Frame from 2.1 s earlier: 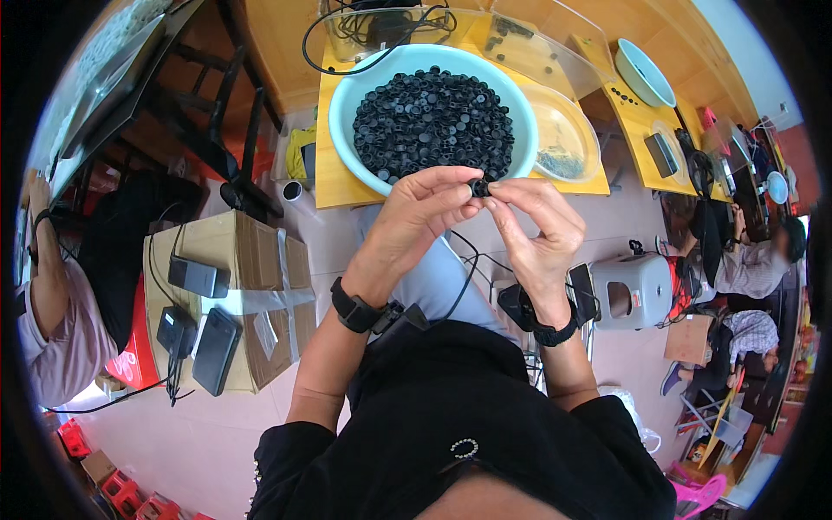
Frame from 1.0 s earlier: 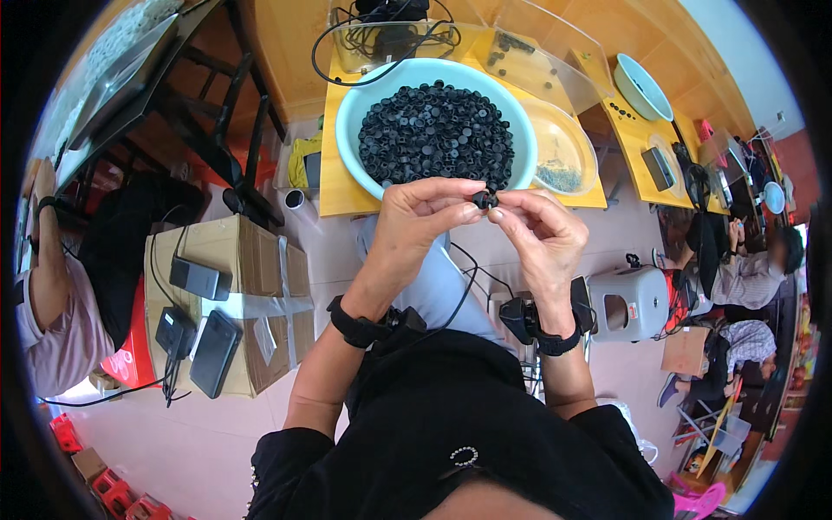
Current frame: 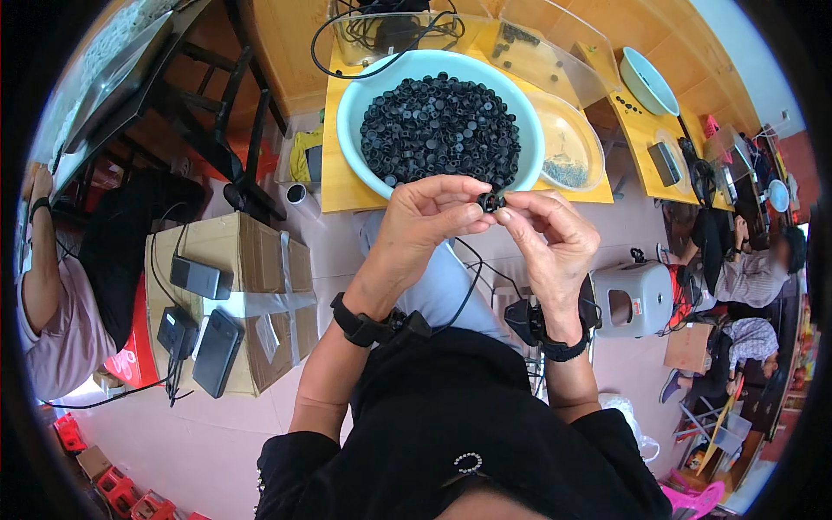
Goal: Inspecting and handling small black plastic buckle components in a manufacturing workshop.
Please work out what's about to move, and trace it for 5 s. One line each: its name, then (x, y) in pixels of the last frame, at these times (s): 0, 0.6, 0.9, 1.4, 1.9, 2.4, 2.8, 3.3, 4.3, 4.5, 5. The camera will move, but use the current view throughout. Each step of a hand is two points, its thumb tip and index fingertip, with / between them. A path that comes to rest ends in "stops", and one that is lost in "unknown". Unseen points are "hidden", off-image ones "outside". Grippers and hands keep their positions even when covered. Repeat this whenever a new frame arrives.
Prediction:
small black round plastic buckle: (490, 201) (493, 202) (490, 202) (490, 201) (488, 201) (488, 203) (492, 208) (491, 207) (493, 202) (481, 208) (478, 229)
left hand: (478, 211)/(483, 185) (478, 212)/(484, 185) (479, 213)/(485, 186) (477, 209)/(484, 186) (480, 211)/(487, 185) (478, 213)/(488, 192) (480, 217)/(491, 196) (481, 217)/(489, 192) (481, 211)/(484, 195) (472, 211)/(474, 205) (466, 217)/(480, 211)
right hand: (504, 214)/(510, 199) (506, 217)/(510, 200) (505, 215)/(509, 200) (501, 214)/(505, 200) (498, 215)/(502, 201) (496, 215)/(500, 204) (500, 221)/(502, 206) (497, 218)/(503, 205) (491, 214)/(498, 191) (481, 219)/(482, 193) (476, 237)/(479, 205)

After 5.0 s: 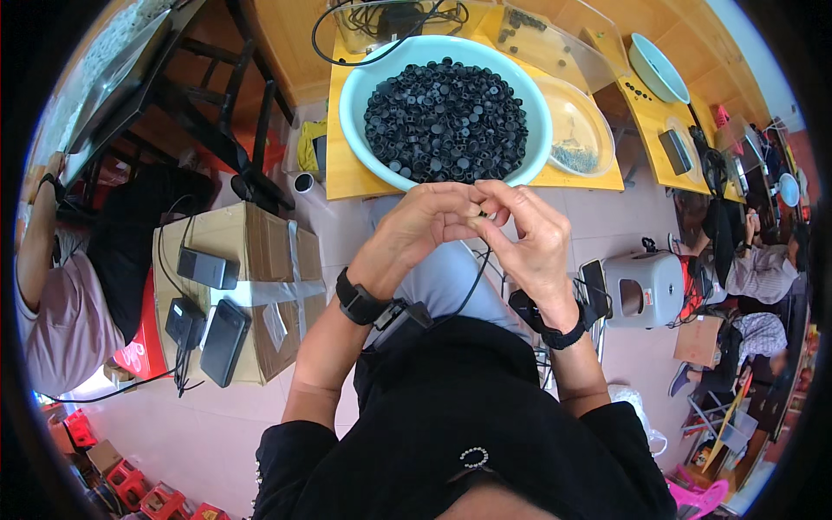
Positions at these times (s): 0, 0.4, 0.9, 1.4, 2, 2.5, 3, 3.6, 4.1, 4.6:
small black round plastic buckle: (484, 213) (481, 198) (484, 196) (477, 197) (475, 210) (482, 198) (471, 184) (469, 188) (478, 196) (481, 195)
left hand: (471, 202)/(486, 196) (464, 195)/(479, 179) (476, 205)/(480, 185) (474, 208)/(477, 185) (476, 225)/(479, 201) (483, 211)/(488, 190) (470, 188)/(475, 173) (464, 191)/(468, 177) (464, 197)/(474, 181) (469, 197)/(481, 179)
right hand: (481, 222)/(484, 189) (490, 217)/(499, 194) (492, 208)/(494, 192) (486, 208)/(486, 192) (485, 214)/(487, 194) (494, 206)/(503, 190) (480, 207)/(480, 179) (473, 207)/(473, 180) (479, 212)/(480, 183) (480, 211)/(486, 180)

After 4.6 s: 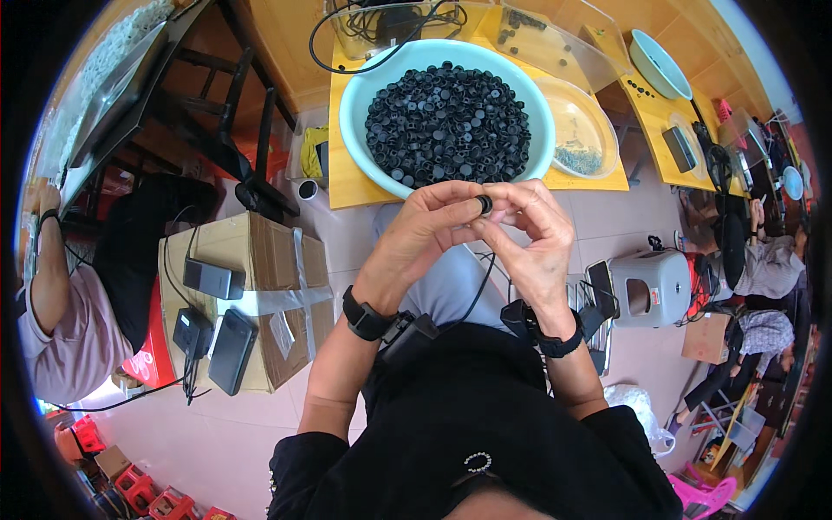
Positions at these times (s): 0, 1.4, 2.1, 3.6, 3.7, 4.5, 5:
small black round plastic buckle: (484, 204) (580, 194) (642, 186) hidden hidden hidden hidden
small black plastic buckle part: hidden hidden hidden hidden hidden (454, 162) (411, 170)
left hand: (472, 206)/(484, 187) (559, 193)/(570, 207) (506, 205)/(516, 200) (516, 215)/(523, 211) (516, 214)/(524, 211) (442, 148)/(461, 144) (404, 151)/(422, 144)
right hand: (483, 220)/(488, 189) (580, 205)/(591, 191) (636, 194)/(644, 183) (474, 142)/(468, 131) (474, 141)/(468, 132) (468, 166)/(459, 140) (493, 147)/(487, 139)

